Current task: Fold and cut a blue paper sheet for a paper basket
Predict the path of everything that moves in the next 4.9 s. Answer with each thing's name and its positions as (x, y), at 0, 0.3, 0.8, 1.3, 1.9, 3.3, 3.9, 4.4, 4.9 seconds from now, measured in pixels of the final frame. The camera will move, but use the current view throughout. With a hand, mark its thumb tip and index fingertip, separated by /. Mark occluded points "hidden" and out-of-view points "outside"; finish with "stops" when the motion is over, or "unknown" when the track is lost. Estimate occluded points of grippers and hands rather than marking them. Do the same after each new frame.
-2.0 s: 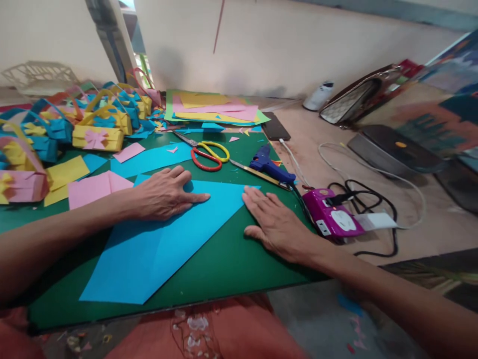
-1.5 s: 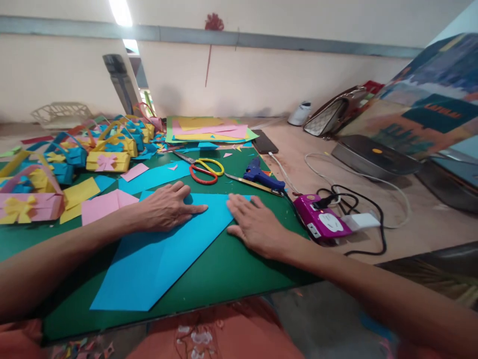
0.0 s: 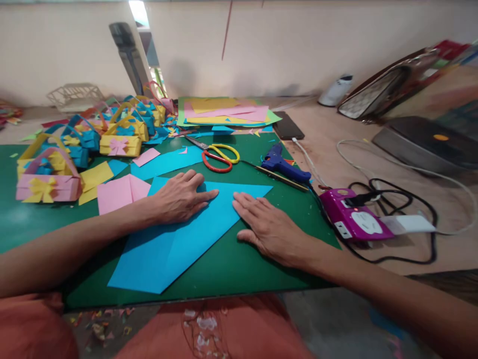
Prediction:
large blue paper sheet: (179, 231) (179, 233) (182, 231) (203, 209) (205, 211) (202, 205) (203, 203) (200, 202) (205, 201)
left hand: (207, 202)/(216, 193) (215, 201)/(217, 193) (213, 195)/(217, 188) (222, 201)/(231, 201) (218, 193)/(232, 193) (230, 247)/(241, 215) (232, 261)/(242, 219) (230, 249)/(230, 232) (230, 249)/(231, 232)
right hand: (237, 227)/(234, 200) (257, 204)/(251, 198) (260, 200)/(259, 193) (265, 189)/(263, 187) (224, 252)/(205, 239) (263, 177)/(256, 178) (214, 166)/(217, 162) (233, 194)/(232, 196) (233, 151)/(229, 151)

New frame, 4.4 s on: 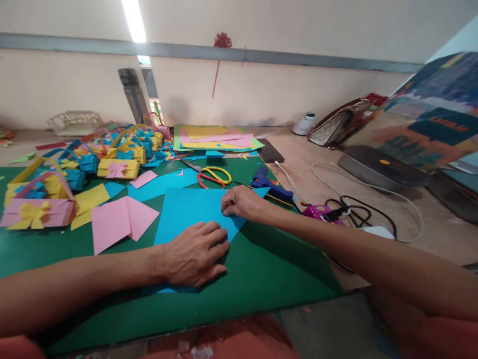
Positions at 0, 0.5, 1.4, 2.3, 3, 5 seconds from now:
large blue paper sheet: (196, 221) (201, 220) (200, 221) (191, 265) (224, 274) (217, 223)
left hand: (226, 268)/(225, 251) (227, 269)/(226, 251) (226, 273)/(231, 255) (167, 220)/(171, 202) (174, 258)/(197, 248) (183, 238)/(169, 250)
right hand: (226, 213)/(225, 215) (225, 174)/(221, 174) (197, 194)/(197, 189) (245, 243)/(241, 241) (258, 264)/(245, 253) (251, 237)/(251, 229)

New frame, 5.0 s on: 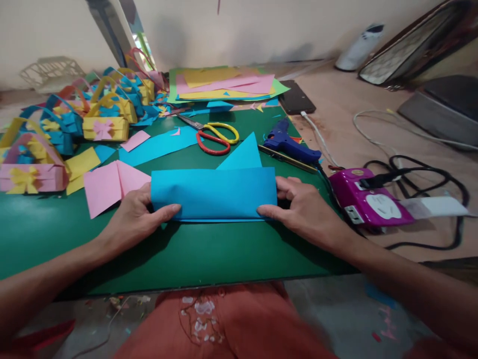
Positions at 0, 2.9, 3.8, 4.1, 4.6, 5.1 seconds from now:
left hand: (178, 205)/(164, 216) (166, 209)/(154, 217) stops
right hand: (259, 205)/(260, 196) (252, 197)/(261, 173) (264, 205)/(259, 175) (265, 208)/(258, 180) (268, 207)/(257, 180) (270, 206)/(260, 177)

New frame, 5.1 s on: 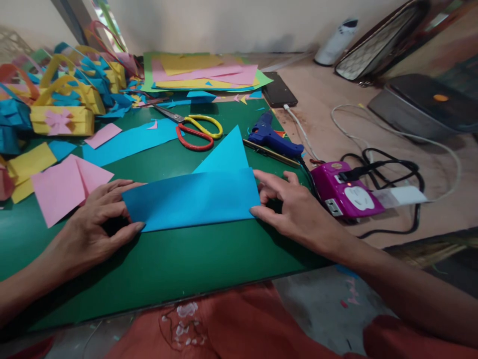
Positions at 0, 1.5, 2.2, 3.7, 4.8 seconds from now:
left hand: (141, 218)/(127, 228) (139, 228)/(194, 226) (106, 226)/(161, 223) (187, 264)/(200, 227) (182, 258)/(200, 220)
right hand: (255, 203)/(244, 172) (242, 217)/(209, 218) (282, 216)/(246, 209) (232, 230)/(209, 222) (270, 224)/(246, 217)

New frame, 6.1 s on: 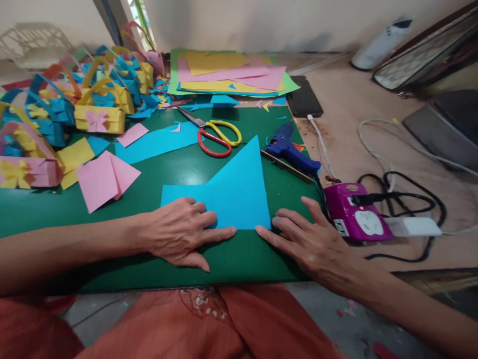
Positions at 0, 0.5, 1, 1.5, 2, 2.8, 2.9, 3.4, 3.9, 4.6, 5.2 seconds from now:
large blue paper sheet: (227, 199) (231, 198) (225, 199) (226, 196) (228, 194) (218, 180) (217, 175) (212, 171) (209, 174) stops
slim metal knife: (287, 166) (287, 166) (287, 166) (287, 166) (287, 166) (287, 166) (287, 166) (275, 159) (275, 170) (263, 179) (260, 199)
left hand: (212, 273)/(236, 231) (208, 261)/(222, 230) (160, 248)/(173, 229) (209, 253)/(220, 227) (181, 238)/(190, 229) (204, 250)/(223, 219) (213, 248)/(232, 211) (214, 230)/(230, 198) (206, 208)/(213, 198) (204, 203)/(213, 197) (195, 194)/(217, 191)
right hand: (282, 237)/(258, 226) (280, 242)/(256, 231) (290, 233)/(257, 229) (276, 233)/(253, 225) (279, 232)/(254, 226) (275, 219)/(246, 212) (270, 211)/(245, 203) (290, 171)/(278, 155) (293, 185)/(280, 171) (276, 187)/(266, 179) (278, 203)/(263, 201)

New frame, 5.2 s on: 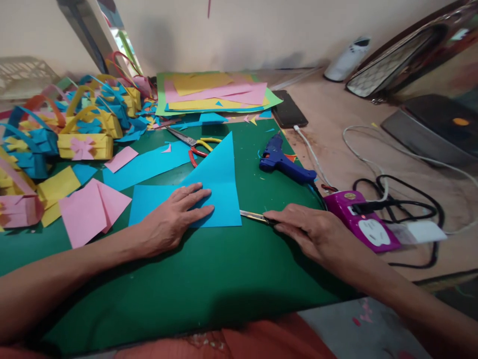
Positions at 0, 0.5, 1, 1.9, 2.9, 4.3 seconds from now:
large blue paper sheet: (202, 195) (206, 189) (209, 186) (209, 188) (210, 186) (213, 193)
slim metal knife: (258, 216) (263, 217) (262, 218) (259, 223) (229, 228) (240, 231)
left hand: (189, 217)/(213, 211) (199, 209)/(219, 203) (205, 205)/(220, 202) (205, 206)/(222, 203) (204, 204)/(222, 200) (203, 209)/(221, 202)
right hand: (278, 221)/(261, 218) (286, 223)/(267, 221) (301, 225)/(267, 217) (297, 229)/(261, 223) (265, 236)/(234, 229) (280, 233)/(245, 228)

